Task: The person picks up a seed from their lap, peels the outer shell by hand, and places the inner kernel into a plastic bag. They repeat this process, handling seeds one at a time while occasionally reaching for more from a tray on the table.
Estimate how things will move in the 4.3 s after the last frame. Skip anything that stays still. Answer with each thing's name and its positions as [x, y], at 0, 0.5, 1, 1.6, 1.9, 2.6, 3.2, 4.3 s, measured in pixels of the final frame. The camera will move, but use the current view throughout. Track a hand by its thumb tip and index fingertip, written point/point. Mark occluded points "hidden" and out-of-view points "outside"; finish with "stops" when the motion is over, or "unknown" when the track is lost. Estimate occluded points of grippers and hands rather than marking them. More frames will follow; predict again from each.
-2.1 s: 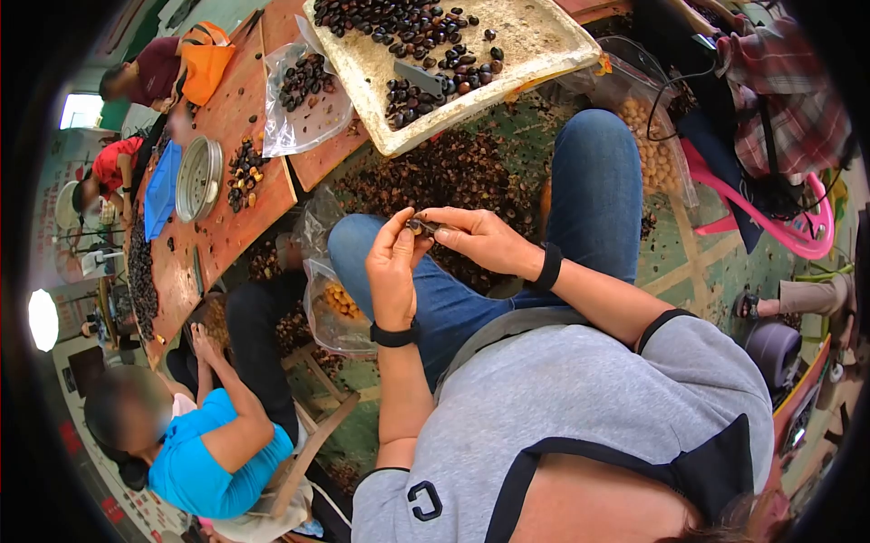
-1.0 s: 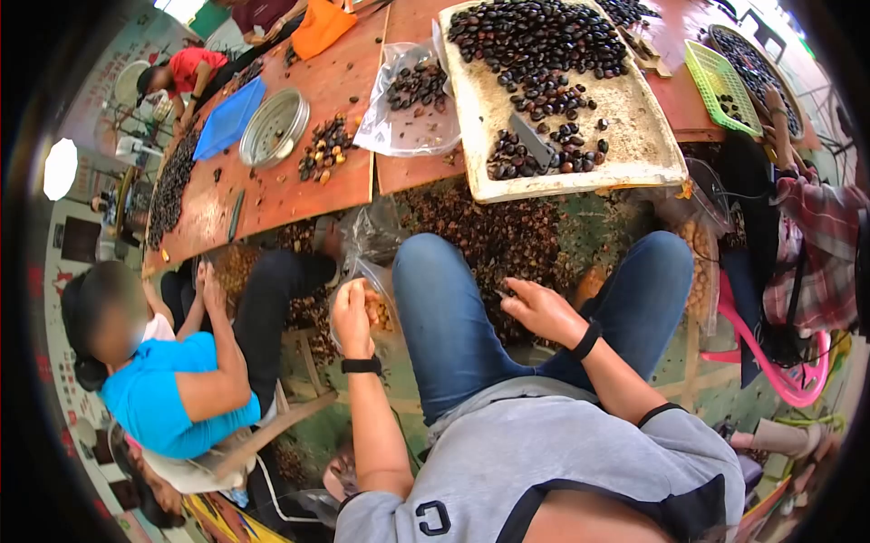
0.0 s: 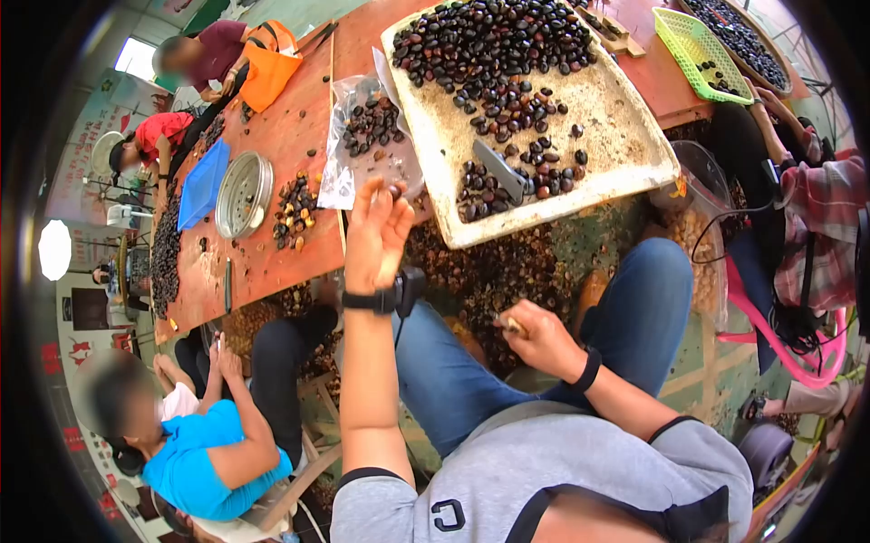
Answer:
small peeling knife: [511, 326] [480, 332] [487, 344] [477, 341] [468, 344] [459, 372] [462, 371] [491, 316]
dark seed with yellow kernel: [394, 191] [457, 308] [465, 324] [458, 329] [449, 334] [442, 352] [448, 351] [446, 361]
left hand: [382, 196]/[381, 184] [450, 317]/[450, 296] [463, 333]/[458, 313] [461, 338]/[454, 319] [450, 339]/[445, 324] [431, 361]/[434, 336] [450, 361]/[449, 336] [444, 368]/[443, 343]
right hand: [510, 333]/[505, 327] [492, 345]/[483, 309] [499, 353]/[484, 320] [488, 354]/[476, 323] [478, 359]/[465, 328] [473, 385]/[456, 348] [479, 383]/[465, 356] [495, 328]/[481, 308]

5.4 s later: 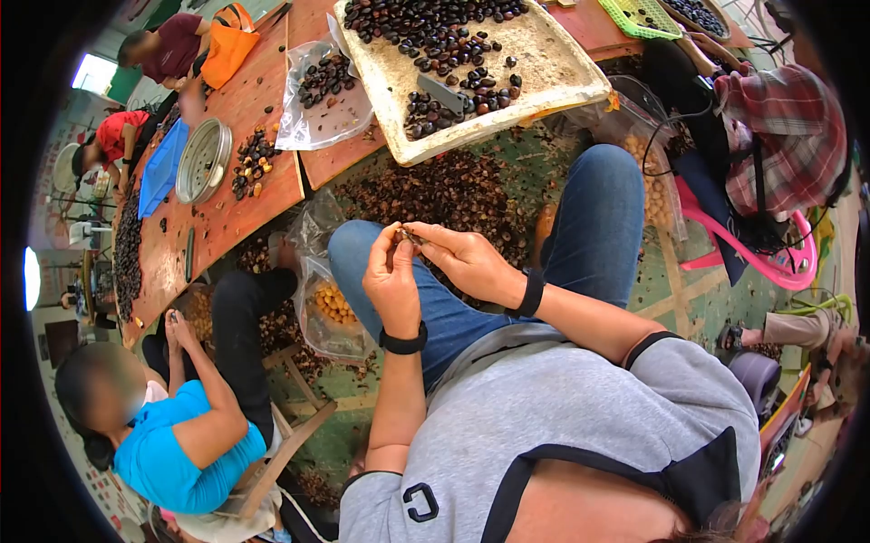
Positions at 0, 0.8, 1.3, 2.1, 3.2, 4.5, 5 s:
small peeling knife: [415, 240] [416, 245] [421, 244] [420, 244] [426, 243] [426, 249] [434, 234]
dark seed with yellow kernel: [401, 235] [397, 239] [403, 242] [400, 240] [404, 233] [409, 237] [423, 237]
left hand: [405, 239]/[399, 224] [397, 245]/[390, 228] [402, 246]/[396, 232] [403, 244]/[393, 232] [406, 240]/[399, 222] [413, 244]/[402, 223] [424, 243]/[418, 226]
right hand: [424, 250]/[412, 228] [429, 259]/[413, 233] [429, 249]/[411, 227] [429, 252]/[412, 230] [438, 254]/[424, 222] [438, 258]/[424, 226] [443, 241]/[428, 216]

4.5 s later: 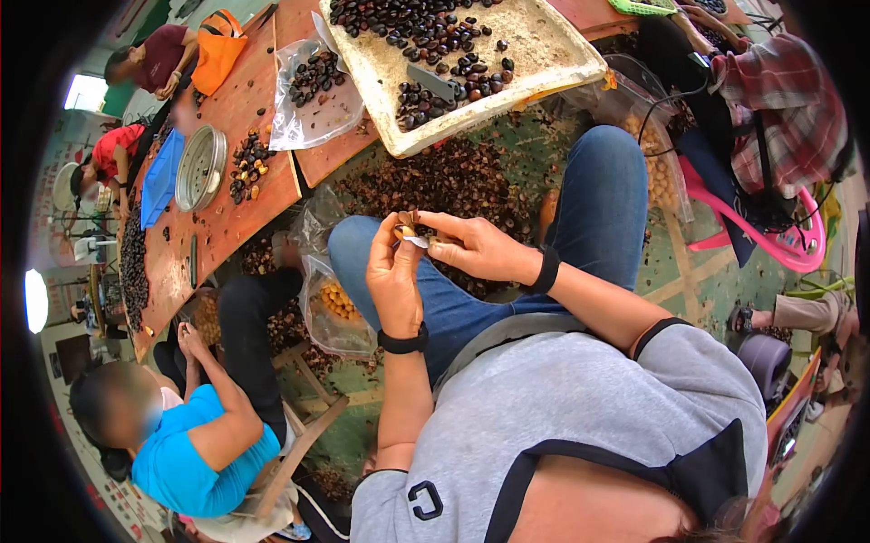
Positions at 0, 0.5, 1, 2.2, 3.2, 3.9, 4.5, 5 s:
small peeling knife: [421, 242] [429, 226] [428, 231] [433, 228] [441, 240] [450, 170] [439, 188] [443, 179]
dark seed with yellow kernel: [404, 231] [418, 230] [414, 227] [337, 255] hidden hidden hidden hidden
dark seed with yellow kernel: hidden hidden hidden hidden hidden [373, 126] [418, 180] [408, 189]
left hand: [408, 238]/[397, 216] [419, 237]/[412, 219] [412, 235]/[409, 218] [324, 262]/[331, 253] [324, 85]/[315, 82] [378, 137]/[365, 122] [428, 190]/[411, 169] [417, 196]/[400, 177]
right hand: [434, 251]/[419, 218] [437, 233]/[422, 208] [442, 242]/[425, 212] [442, 232]/[428, 217] [442, 249]/[441, 237] [439, 188]/[438, 168] [445, 200]/[430, 168] [447, 189]/[432, 168]

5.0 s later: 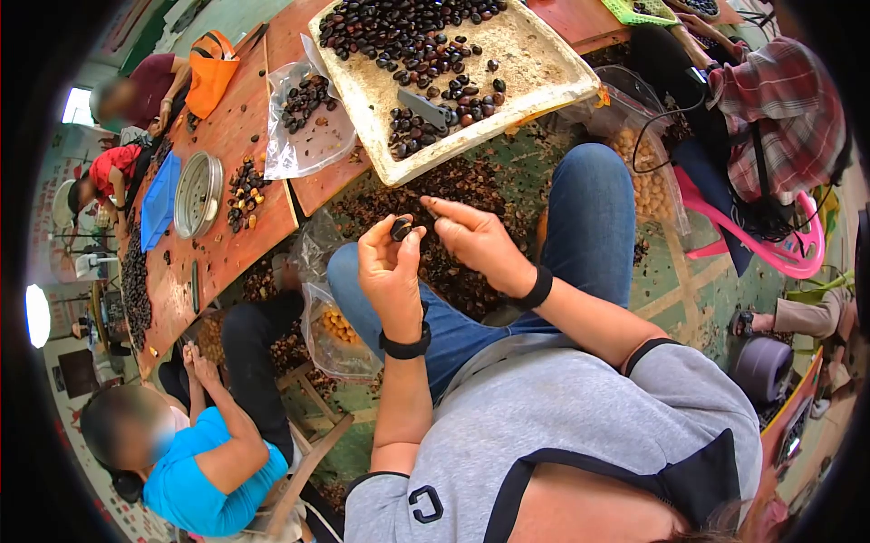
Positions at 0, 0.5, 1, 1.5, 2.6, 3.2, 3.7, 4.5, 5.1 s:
small peeling knife: [435, 216] [426, 245] [421, 249] [433, 206] [406, 261] [408, 269] [409, 264] [405, 274] [411, 267]
dark seed with yellow kernel: [401, 228] [402, 238] [400, 240] [399, 251] [388, 257] stops
left hand: [410, 235]/[393, 217] [407, 246]/[398, 222] [403, 245]/[400, 223] [400, 254]/[392, 232] [386, 264]/[383, 245] [387, 267]/[382, 253] [391, 267]/[383, 252] [380, 271]/[376, 259] [386, 271]/[378, 261]
right hand: [439, 228]/[424, 204] [435, 263]/[416, 227] [432, 262]/[416, 228] [437, 221]/[429, 193] [410, 267]/[396, 244] [415, 283]/[401, 250] [411, 273]/[398, 246] [414, 290]/[400, 249] [414, 278]/[396, 252]

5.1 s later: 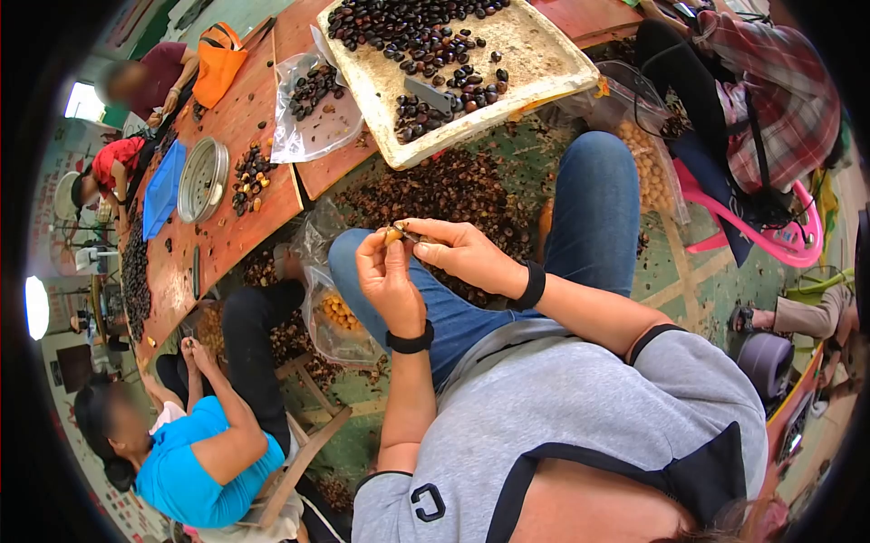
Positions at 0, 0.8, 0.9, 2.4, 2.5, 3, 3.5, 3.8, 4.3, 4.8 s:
small peeling knife: [416, 238] [423, 229] [438, 195] [420, 233] [432, 199] [422, 238] [419, 228] [423, 220] [422, 234] [430, 225]
left hand: [391, 243]/[384, 232] [392, 236]/[386, 220] [392, 237]/[384, 222] [396, 233]/[396, 215] [391, 237]/[391, 218] [404, 235]/[393, 215] [404, 232]/[396, 216] [388, 233]/[385, 220] [397, 236]/[393, 227] [403, 235]/[396, 221]
right hand: [419, 248]/[401, 223] [426, 237]/[410, 216] [442, 211]/[429, 189] [423, 245]/[407, 219] [441, 217]/[426, 189] [428, 253]/[412, 214] [424, 241]/[407, 216] [429, 231]/[415, 206] [430, 250]/[410, 215] [430, 236]/[418, 209]

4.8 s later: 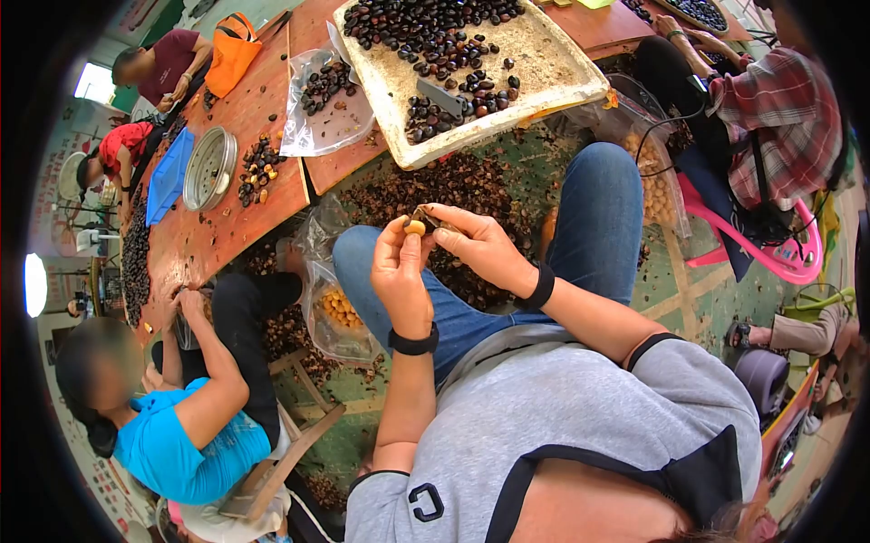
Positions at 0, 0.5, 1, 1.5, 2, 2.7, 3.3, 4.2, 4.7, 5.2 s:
small peeling knife: [438, 224] [444, 207] [439, 254] [445, 273] [456, 249] [438, 262] [438, 248] [431, 263] [459, 187] [429, 227]
dark seed with yellow kernel: [415, 227] [410, 232] [309, 312] hidden hidden hidden hidden hidden hidden hidden
dark seed: hidden hidden hidden hidden hidden hidden hidden hidden [356, 96] [411, 223]
small pile of dark seeds: [326, 86] [326, 86] [326, 86] [326, 86] [337, 73] [324, 96] [343, 104] [333, 95] [332, 103] [332, 103]
left hand: [410, 232]/[404, 218] [408, 239]/[403, 221] [308, 318]/[305, 304] [306, 256]/[316, 269] [337, 70]/[328, 62] [343, 79]/[342, 77] [335, 61]/[328, 58] [350, 97]/[347, 90] [363, 103]/[354, 87] [423, 234]/[406, 210]
right hand: [437, 235]/[426, 209] [446, 218]/[437, 186] [446, 268]/[438, 246] [453, 283]/[441, 256] [462, 257]/[470, 254] [439, 269]/[450, 265] [435, 255]/[446, 254] [433, 267]/[438, 265] [440, 196]/[448, 197] [444, 243]/[421, 207]

